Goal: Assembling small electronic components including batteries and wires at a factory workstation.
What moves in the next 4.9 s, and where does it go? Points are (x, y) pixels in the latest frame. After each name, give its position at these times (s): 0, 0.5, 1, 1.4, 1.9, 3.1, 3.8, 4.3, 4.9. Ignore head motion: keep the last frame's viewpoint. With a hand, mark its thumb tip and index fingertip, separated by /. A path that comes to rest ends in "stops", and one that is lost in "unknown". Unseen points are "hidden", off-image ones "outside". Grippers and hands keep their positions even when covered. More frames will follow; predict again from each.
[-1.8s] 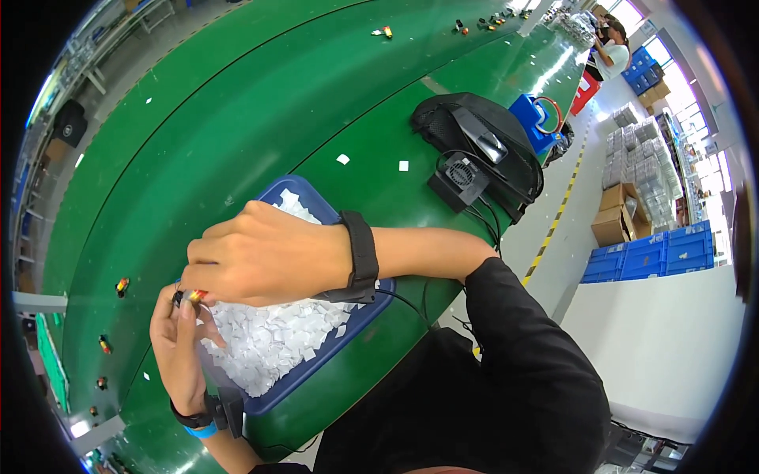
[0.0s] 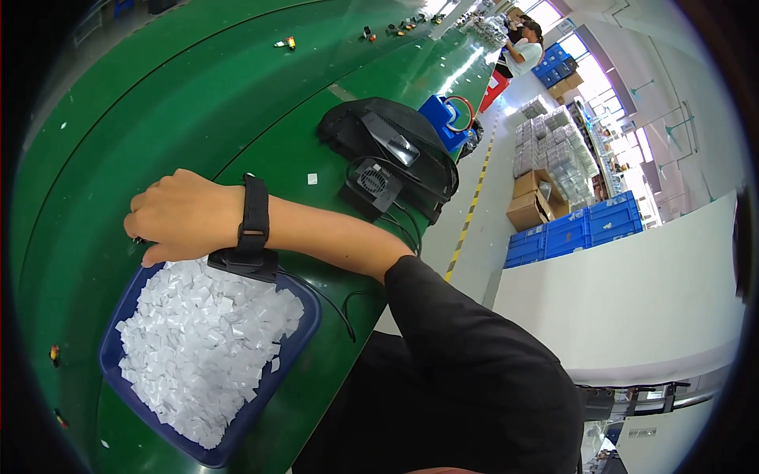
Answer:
gold and red battery with wired circuit board: (288, 44) (288, 44) (288, 44) (288, 44) (288, 44) (89, 351) (122, 359) (118, 347) (173, 314)

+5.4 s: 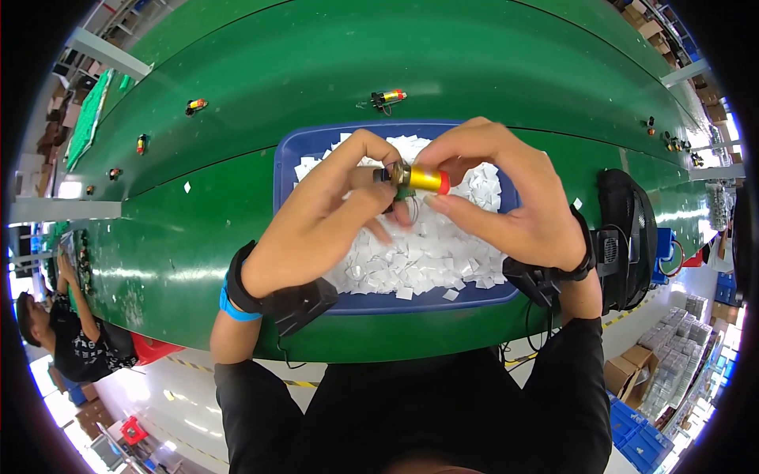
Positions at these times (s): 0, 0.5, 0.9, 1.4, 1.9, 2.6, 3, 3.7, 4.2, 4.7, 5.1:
gold and red battery with wired circuit board: (417, 179) (411, 139) (411, 135) (422, 140) (417, 136) (446, 230) (460, 223) (424, 187) (410, 183) (422, 172) (451, 182)
left hand: (389, 183)/(399, 177) (388, 163)/(400, 165) (391, 164)/(393, 153) (396, 169)/(398, 161) (401, 179)/(390, 149) (418, 206)/(429, 182) (425, 207)/(436, 181) (410, 191)/(410, 143) (411, 210)/(409, 160) (408, 194)/(385, 147) (418, 203)/(399, 149)
right hand: (439, 209)/(426, 168) (446, 171)/(451, 161) (453, 168)/(463, 154) (448, 171)/(454, 159) (484, 149)/(482, 129) (454, 206)/(451, 176) (450, 185)/(461, 169) (451, 203)/(446, 183) (451, 198)/(435, 172) (444, 208)/(461, 155) (451, 205)/(470, 154)

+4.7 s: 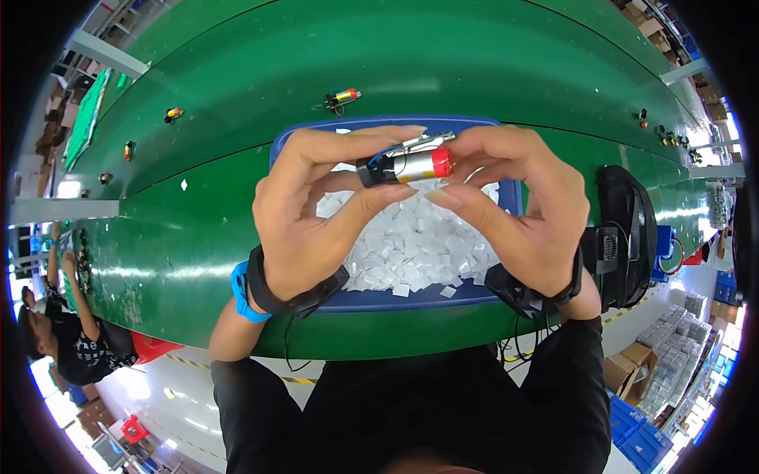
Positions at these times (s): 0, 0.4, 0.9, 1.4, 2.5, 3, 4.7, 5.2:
gold and red battery with wired circuit board: (409, 165) (398, 176) (404, 172) (415, 175) (407, 184) (423, 173) (231, 107) (231, 107)
left hand: (400, 188)/(377, 140) (411, 197)/(390, 142) (408, 192)/(395, 139) (407, 193)/(413, 148) (421, 204)/(424, 178) (401, 167)/(432, 176) (97, 403)/(73, 363) unknown
right hand: (438, 203)/(455, 148) (445, 199)/(463, 147) (446, 189)/(457, 143) (455, 186)/(474, 143) (439, 203)/(434, 168) (442, 202)/(444, 155) (420, 187)/(415, 141) (412, 188)/(415, 152)

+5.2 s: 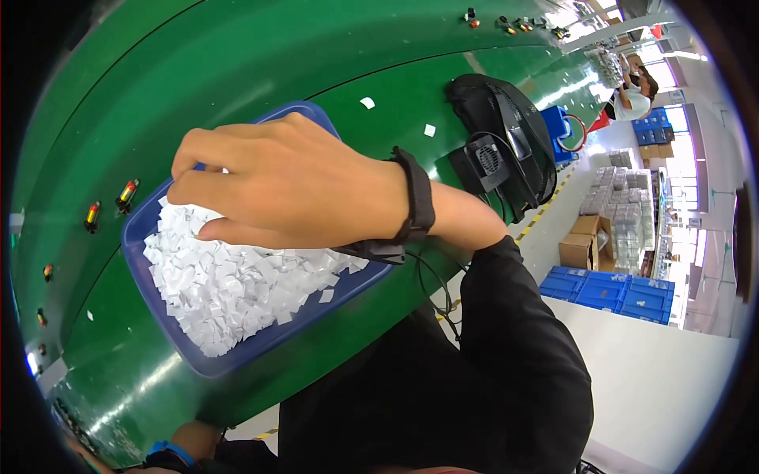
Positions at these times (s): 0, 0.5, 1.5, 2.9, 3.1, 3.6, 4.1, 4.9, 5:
gold and red battery with wired circuit board: (471, 19) (471, 19) outside (220, 186) (221, 187) (238, 227) (216, 228) (275, 256) (278, 266)
right hand: (218, 232)/(197, 200) (205, 110)/(213, 81) outside (250, 207)/(241, 187) (253, 199)/(246, 185) (260, 242)/(258, 226) (252, 244)/(249, 236) (273, 280)/(248, 255) (277, 293)/(251, 266)

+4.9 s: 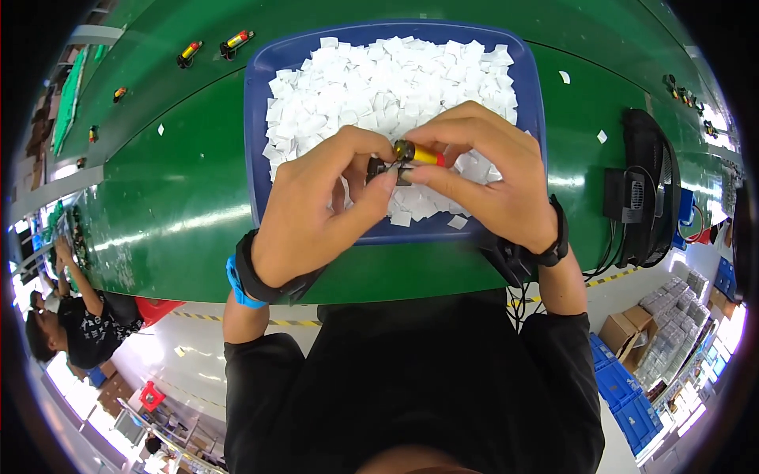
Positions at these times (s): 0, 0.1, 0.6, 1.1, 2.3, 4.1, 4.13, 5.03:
gold and red battery with wired circuit board: (417, 156) (413, 168) (411, 198) (404, 207) (415, 174) (431, 176) (431, 177) (443, 212)
left hand: (387, 178)/(386, 158) (380, 181)/(379, 162) (375, 185)/(386, 187) (374, 152)/(403, 170) (403, 186)/(414, 146) (421, 193)/(432, 147) (421, 193)/(431, 147) (440, 228)/(447, 179)
right hand: (419, 176)/(413, 133) (415, 192)/(410, 147) (420, 209)/(417, 182) (421, 215)/(418, 192) (441, 177)/(434, 163) (444, 182)/(432, 171) (444, 183)/(432, 172) (451, 238)/(475, 191)

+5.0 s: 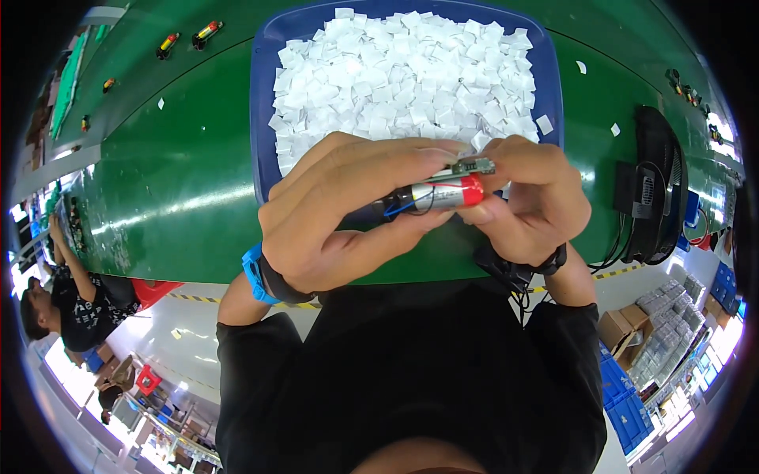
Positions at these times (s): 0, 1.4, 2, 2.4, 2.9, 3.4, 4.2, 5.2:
gold and red battery with wired circuit board: (436, 192) (425, 143) (433, 147) (454, 128) (444, 141) (432, 119) (454, 134) (457, 128)
left hand: (433, 210)/(440, 153) (412, 147)/(425, 125) (388, 100)/(425, 153) (441, 162)/(435, 99) (458, 188)/(425, 91) (416, 126)/(417, 113) (436, 135)/(437, 160) (440, 131)/(444, 153)
right hand: (445, 222)/(475, 169) (447, 153)/(450, 119) (452, 165)/(447, 122) (471, 148)/(466, 105) (467, 160)/(456, 117) (457, 152)/(458, 125) (472, 154)/(492, 134) (486, 141)/(500, 110)

